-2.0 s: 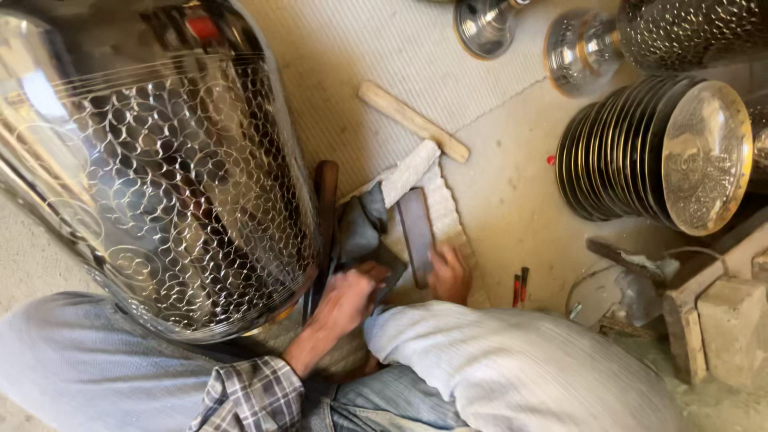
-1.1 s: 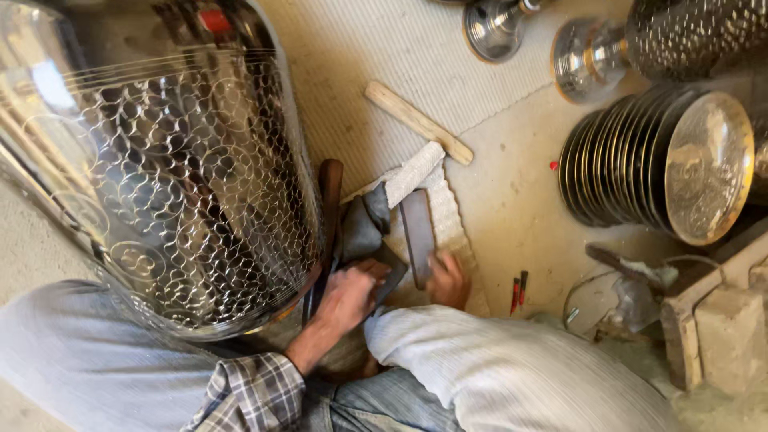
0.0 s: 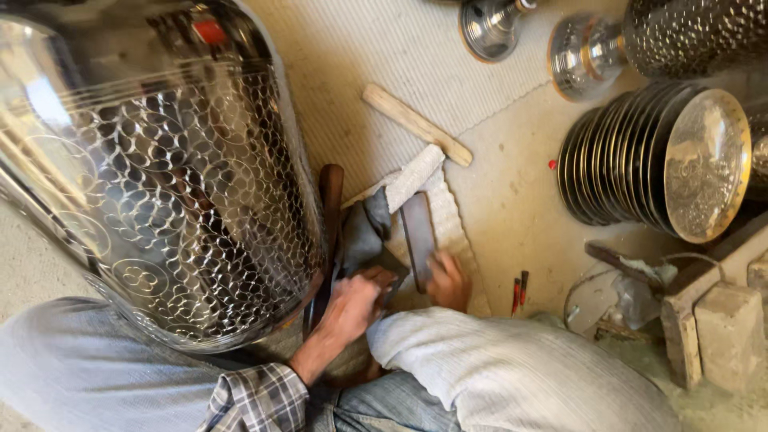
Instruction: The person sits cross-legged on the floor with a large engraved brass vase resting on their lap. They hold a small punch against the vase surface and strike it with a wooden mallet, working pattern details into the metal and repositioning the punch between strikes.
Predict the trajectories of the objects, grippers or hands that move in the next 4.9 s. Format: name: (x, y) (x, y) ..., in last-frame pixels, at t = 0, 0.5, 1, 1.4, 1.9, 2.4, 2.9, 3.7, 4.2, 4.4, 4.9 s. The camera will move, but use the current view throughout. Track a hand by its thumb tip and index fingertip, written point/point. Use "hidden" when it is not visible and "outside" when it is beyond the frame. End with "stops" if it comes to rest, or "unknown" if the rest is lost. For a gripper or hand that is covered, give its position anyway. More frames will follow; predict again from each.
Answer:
small red-banded metal punch: hidden (436, 268) (428, 289) (424, 304) (419, 305) (415, 304) (403, 282) (399, 278) (410, 263) (452, 248) (438, 259)
left hand: (377, 307)/(394, 279) (381, 311)/(396, 285) (417, 282)/(407, 258) (412, 290)/(403, 270) (410, 290)/(396, 268) (407, 289)/(395, 270) (398, 283)/(390, 268) (388, 279)/(387, 265) (398, 269)/(387, 245) (398, 289)/(401, 268) (374, 303)/(383, 295)
right hand: (426, 251)/(419, 225) (434, 273)/(426, 252) (427, 279)/(421, 274) (422, 285)/(410, 285) (420, 286)/(407, 287) (416, 289)/(404, 284) (407, 295)/(401, 281) (401, 284)/(399, 269) (423, 267)/(418, 253) (439, 244)/(438, 230) (434, 252)/(429, 240)

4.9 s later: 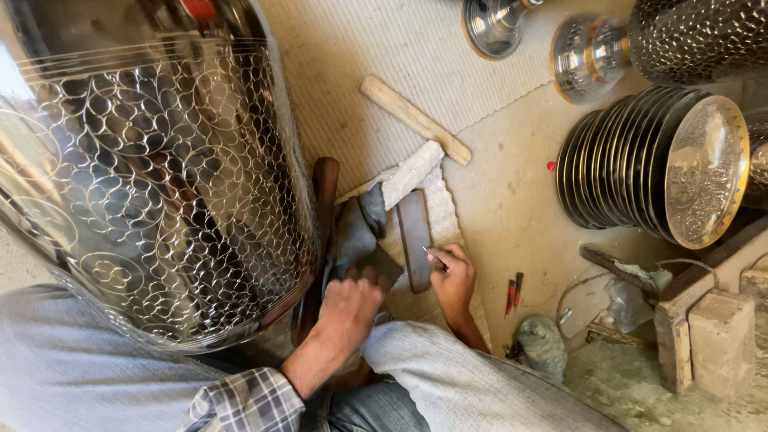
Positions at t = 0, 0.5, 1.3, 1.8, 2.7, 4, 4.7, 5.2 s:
left hand: (367, 300)/(376, 291) (362, 306)/(365, 302) (377, 293)/(382, 286) (374, 286)/(381, 278) (376, 289)/(385, 277) (375, 288)/(387, 272) (375, 291)/(386, 268) (380, 278)/(385, 265)
right hand: (429, 249)/(425, 236) (434, 269)/(425, 244) (425, 236)/(423, 208) (424, 241)/(421, 211) (417, 223)/(416, 190) (421, 232)/(419, 199) (421, 235)/(417, 203) (420, 230)/(414, 197)

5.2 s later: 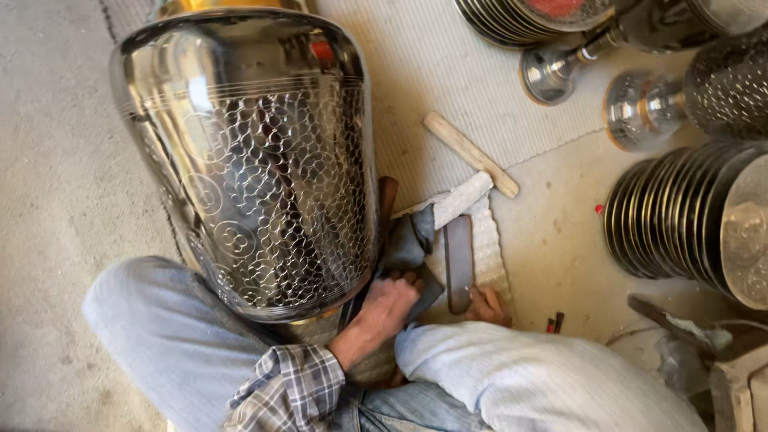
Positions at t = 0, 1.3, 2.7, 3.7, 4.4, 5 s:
large engraved brass vase: (258, 162) (258, 162) (258, 162) (264, 148) (256, 142) (264, 152)
small red-banded metal punch: hidden hidden (389, 292) (103, 112) (114, 134) (81, 175)
left hand: (422, 298)/(428, 287) (422, 304)/(432, 297) (362, 299)/(362, 292) (126, 108)/(150, 111) (111, 137)/(141, 142) (108, 196)/(105, 181)
right hand: (465, 258)/(462, 226) (461, 251)/(462, 221) (402, 293)/(393, 280) (380, 97)/(377, 67) (388, 56)/(366, 46) (358, 255)/(368, 201)

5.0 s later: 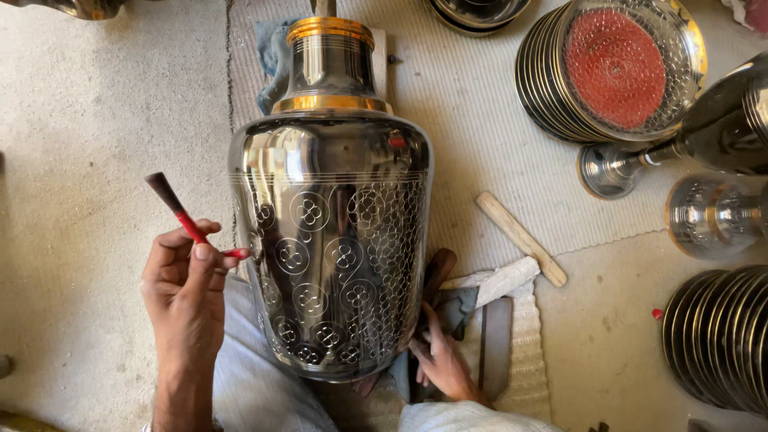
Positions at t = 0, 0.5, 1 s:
small red-banded metal punch: (187, 223) (216, 233) (211, 266)
dark wooden mallet stick: (434, 282) (436, 294) (443, 301)
left hand: (202, 243)/(202, 230) (235, 248)/(220, 209) (222, 280)/(221, 260)
right hand: (397, 324)/(413, 272) (398, 320)/(405, 276) (414, 305)/(415, 286)

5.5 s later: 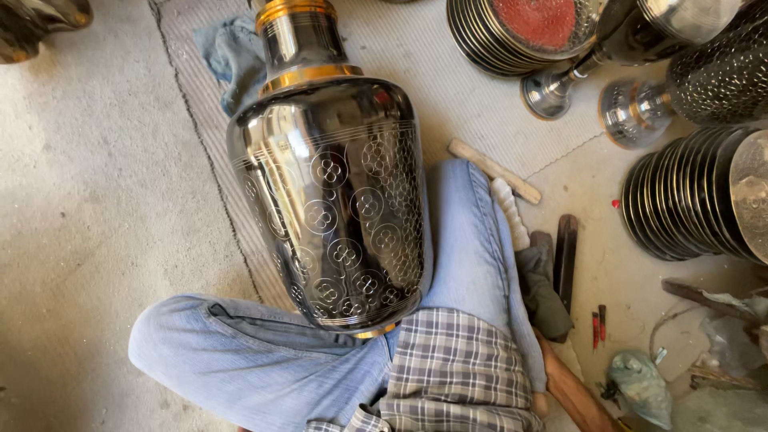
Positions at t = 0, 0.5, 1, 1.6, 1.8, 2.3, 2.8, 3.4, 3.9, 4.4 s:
large engraved brass vase: (331, 186) (331, 186) (331, 186) (319, 193) (317, 198) (316, 198) (329, 186) stops
small red-banded metal punch: hidden hidden (124, 431) (206, 221) (210, 219) (208, 232) (220, 168) (391, 119) (407, 132) (409, 142)
dark wooden mallet stick: (564, 262) (564, 262) (558, 258) (608, 209) (493, 210) (426, 211) (546, 207) (497, 219) (496, 202) (515, 161)
dark grey cloth rag: (540, 294) (531, 276) (532, 267) stops
right hand: (508, 330)/(497, 320) (526, 285)/(521, 266) (544, 270)/(568, 248) (587, 242)/(580, 204) (474, 240)/(471, 209) (417, 239)/(413, 206) (470, 226)/(480, 208) (452, 268)/(465, 236) (458, 253)/(479, 222) (483, 215)/(527, 163)

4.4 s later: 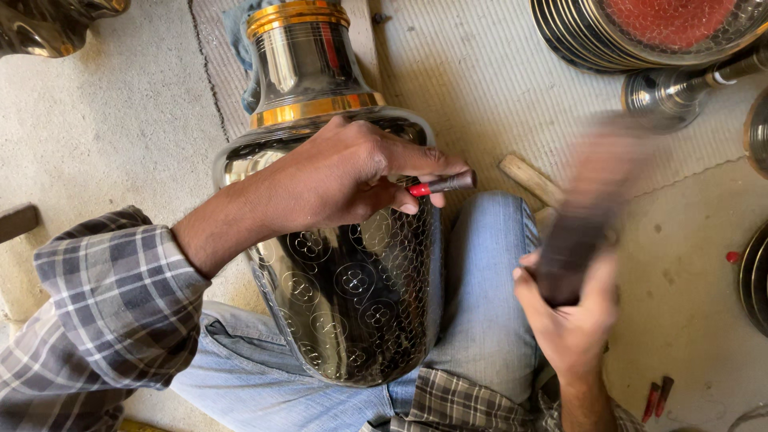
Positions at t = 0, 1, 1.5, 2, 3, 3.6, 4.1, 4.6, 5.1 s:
small red-banded metal punch: (434, 186) (439, 210) (427, 190) (366, 159) (408, 178) (433, 215) (429, 227) (371, 185) (324, 206)
dark wooden mallet stick: (586, 216) (555, 254) (506, 206) (537, 90) (536, 144) (527, 239) (567, 260) (479, 146) (358, 142)
left hand: (407, 202)/(452, 175) (412, 222)/(474, 200) (398, 201)/(444, 174) (367, 178)/(364, 128) (393, 194)/(424, 149) (404, 219)/(460, 207) (398, 226)/(462, 220) (364, 198)/(374, 158) (338, 205)/(306, 172)
right hand: (527, 272)/(600, 228) (487, 296)/(551, 245) (507, 273)/(550, 209) (546, 194)/(576, 76) (515, 245)/(582, 143) (493, 298)/(562, 243) (485, 301)/(557, 256) (510, 212)/(535, 122) (547, 193)/(460, 125)

